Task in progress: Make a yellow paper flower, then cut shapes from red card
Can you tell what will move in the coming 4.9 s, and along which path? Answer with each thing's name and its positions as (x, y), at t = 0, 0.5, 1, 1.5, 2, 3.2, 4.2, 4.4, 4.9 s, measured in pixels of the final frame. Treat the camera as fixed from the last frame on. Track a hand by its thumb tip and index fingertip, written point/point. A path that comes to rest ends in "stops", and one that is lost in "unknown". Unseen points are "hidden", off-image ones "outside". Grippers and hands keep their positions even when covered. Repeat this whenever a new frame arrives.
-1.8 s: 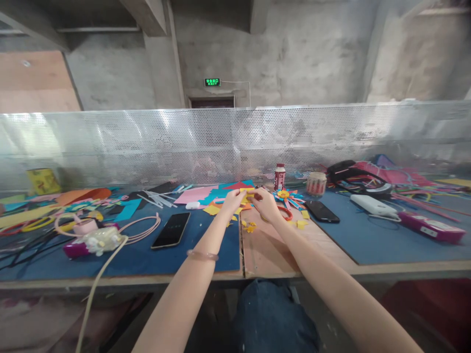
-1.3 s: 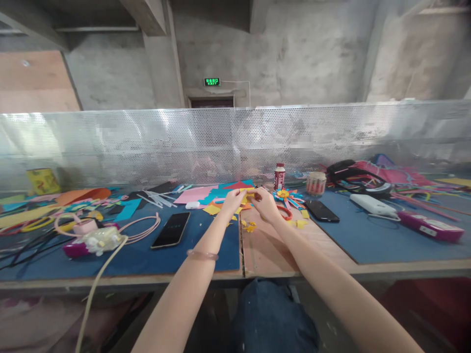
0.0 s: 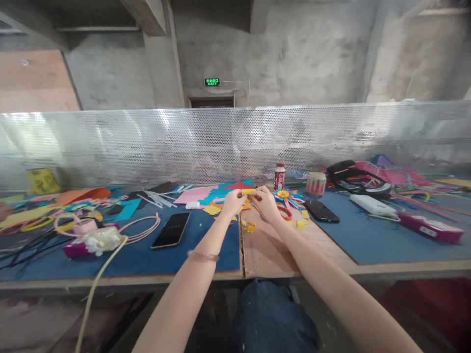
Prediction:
left hand: (248, 195)/(245, 198) (249, 193)/(249, 198) (249, 192)/(248, 198) (245, 190)/(245, 195) (246, 192)/(242, 187) (246, 194)/(248, 193) (248, 202)/(251, 203) stops

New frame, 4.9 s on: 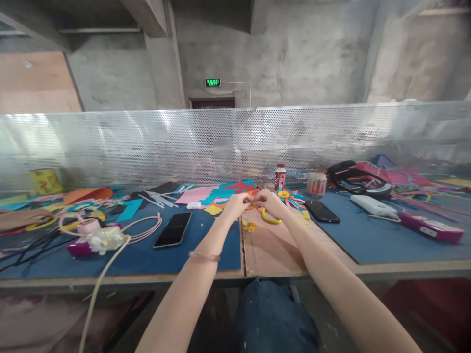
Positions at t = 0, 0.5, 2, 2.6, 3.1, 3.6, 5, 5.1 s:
yellow paper flower piece: (252, 201) (254, 197) (248, 192) (249, 192) (249, 193) (249, 194) (250, 198) (250, 198)
left hand: (251, 204)/(253, 204) (254, 198)/(254, 199) (248, 189)/(247, 190) (249, 191)/(248, 190) (248, 192)/(248, 191) (250, 191)/(249, 189) stops
right hand: (254, 202)/(255, 203) (253, 195)/(254, 199) (252, 198)/(252, 191) stops

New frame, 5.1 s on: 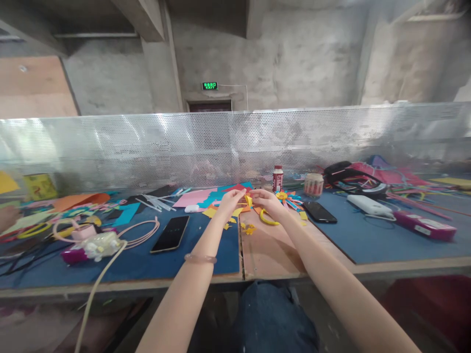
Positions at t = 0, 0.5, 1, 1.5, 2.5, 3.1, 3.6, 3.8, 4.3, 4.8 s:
left hand: (246, 190)/(246, 195) (248, 194)/(246, 194) (251, 197)/(250, 196) (254, 199)/(249, 197) (252, 198)/(249, 197) (244, 194)/(245, 196) (244, 196)/(244, 197) (245, 197)/(245, 198) (244, 197)/(246, 201) (248, 198)/(247, 198)
right hand: (253, 201)/(249, 194) (254, 196)/(250, 193) (253, 197)/(250, 196) (253, 196)/(250, 197) (256, 192)/(254, 194) (252, 195)/(248, 197) (251, 200)/(246, 198) stops

